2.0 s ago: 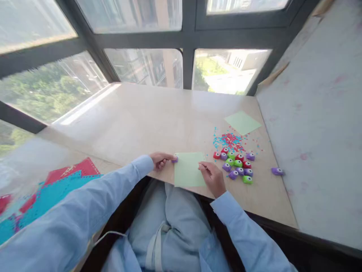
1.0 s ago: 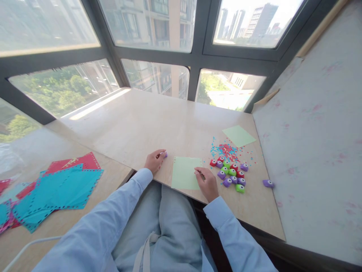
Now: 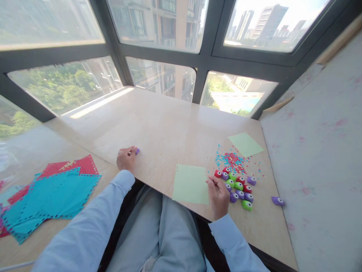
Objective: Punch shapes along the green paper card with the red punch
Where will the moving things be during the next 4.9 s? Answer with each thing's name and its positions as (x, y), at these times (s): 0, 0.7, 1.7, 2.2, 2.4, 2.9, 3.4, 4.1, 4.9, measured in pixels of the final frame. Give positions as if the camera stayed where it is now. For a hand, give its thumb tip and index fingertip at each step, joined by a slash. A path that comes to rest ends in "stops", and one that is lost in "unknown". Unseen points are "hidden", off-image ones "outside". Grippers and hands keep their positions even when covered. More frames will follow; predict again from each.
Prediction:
left hand: (135, 149)/(135, 148) (137, 149)/(137, 147) (164, 159)/(163, 161) (177, 153)/(174, 155) (203, 157)/(199, 155) (215, 154)/(214, 142) (192, 176)/(193, 165) (189, 176)/(191, 167) (187, 172)/(193, 168)
right hand: (209, 180)/(208, 178) (209, 180)/(209, 178) (209, 179)/(208, 177) (208, 179)/(207, 177) (209, 180)/(207, 177) (210, 180)/(207, 176) (212, 180)/(210, 177) (216, 179)/(214, 174) (220, 182)/(221, 180)

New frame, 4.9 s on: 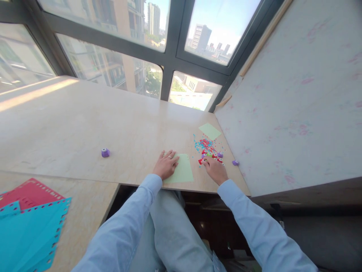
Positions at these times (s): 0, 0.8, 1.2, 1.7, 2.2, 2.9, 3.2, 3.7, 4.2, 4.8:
red craft punch: (201, 161) (196, 156) (204, 164) (193, 159) (195, 163) (193, 163) (194, 163) (193, 164) stops
green paper card with punched holes: (178, 168) (178, 168) (178, 168) (178, 168) (178, 168) (176, 173) stops
left hand: (176, 163)/(179, 159) (174, 163)/(180, 159) (174, 163)/(180, 160) (176, 166)/(179, 162) (177, 164)/(177, 164) (194, 193)/(192, 176) (188, 183)/(191, 179) (189, 181)/(193, 176) (190, 183)/(193, 177) (190, 186)/(193, 179)
right hand: (204, 162)/(203, 161) (196, 156)/(197, 156) (207, 161)/(207, 165) (196, 155)/(195, 160) (198, 161)/(196, 162) (194, 163)/(191, 160) (196, 163)/(192, 160) (195, 165)/(191, 161) stops

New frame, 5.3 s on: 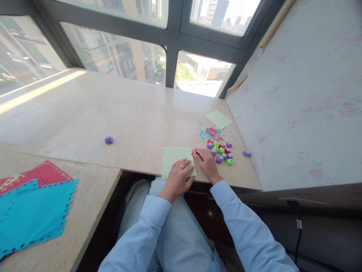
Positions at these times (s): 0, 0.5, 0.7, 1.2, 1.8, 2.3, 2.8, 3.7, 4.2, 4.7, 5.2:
left hand: (193, 176)/(195, 169) (192, 176)/(195, 168) (193, 177)/(195, 170) (196, 178)/(195, 168) (179, 159)/(180, 153) (182, 156)/(185, 150) stops

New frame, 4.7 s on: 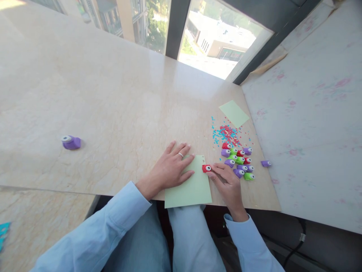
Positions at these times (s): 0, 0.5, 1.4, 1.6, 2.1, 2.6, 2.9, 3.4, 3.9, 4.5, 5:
left hand: (193, 172)/(194, 157) (194, 171)/(194, 157) (176, 145)/(181, 145) (173, 143)/(178, 144) (168, 139)/(173, 138) (173, 142)/(178, 142) (185, 160)/(188, 158) (183, 161)/(183, 163) (189, 169)/(188, 162) (188, 167)/(188, 161) (188, 166)/(189, 160)
right hand: (210, 173)/(209, 168) (210, 173)/(209, 168) (213, 166)/(217, 165) (208, 167)/(214, 164) (208, 168)/(212, 165) (207, 166)/(211, 163) (211, 165)/(212, 165) (214, 169)/(210, 166) (209, 169)/(206, 165) (210, 170)/(206, 166) (210, 164)/(206, 162)

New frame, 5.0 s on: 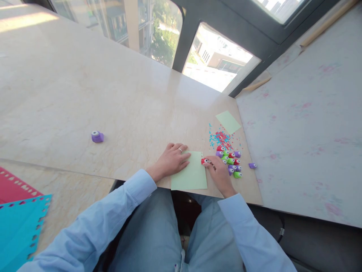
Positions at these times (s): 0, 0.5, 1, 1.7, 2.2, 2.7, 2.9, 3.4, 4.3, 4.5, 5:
red craft punch: (204, 161) (204, 157) (208, 159) (213, 167) (204, 172) (175, 151) (167, 150) (166, 150) (168, 155) (167, 155) (172, 156)
green paper card with punched holes: (188, 170) (186, 170) (187, 169) (187, 167) (187, 167) (187, 167) (187, 167) (188, 167) (191, 172) (193, 172) (196, 169)
left hand: (188, 162)/(189, 158) (188, 161)/(189, 158) (188, 161)/(189, 157) (189, 159)/(191, 153) (205, 178)/(207, 167) (175, 155)/(179, 148) (164, 154)/(168, 151) (167, 153)/(169, 151) (165, 159)/(169, 152) (165, 159)/(169, 153) (170, 159)/(173, 153)
right hand: (206, 162)/(202, 160) (205, 157)/(202, 155) (208, 161)/(208, 160) (216, 166)/(214, 164) (207, 172)/(207, 169) (211, 171)/(210, 167) (205, 167)/(205, 162) (204, 163)/(204, 159) (181, 187)/(181, 181) (187, 183)/(183, 178) (189, 183)/(182, 176)

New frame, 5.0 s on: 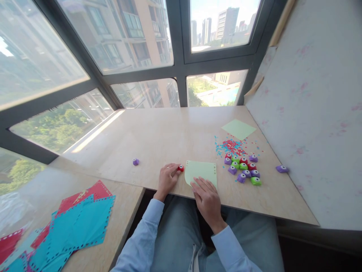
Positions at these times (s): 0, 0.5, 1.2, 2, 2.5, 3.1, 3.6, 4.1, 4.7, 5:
right hand: (195, 189)/(189, 183) (195, 191)/(187, 186) (194, 190)/(188, 187) (199, 180)/(196, 174) (196, 177)/(193, 169) stops

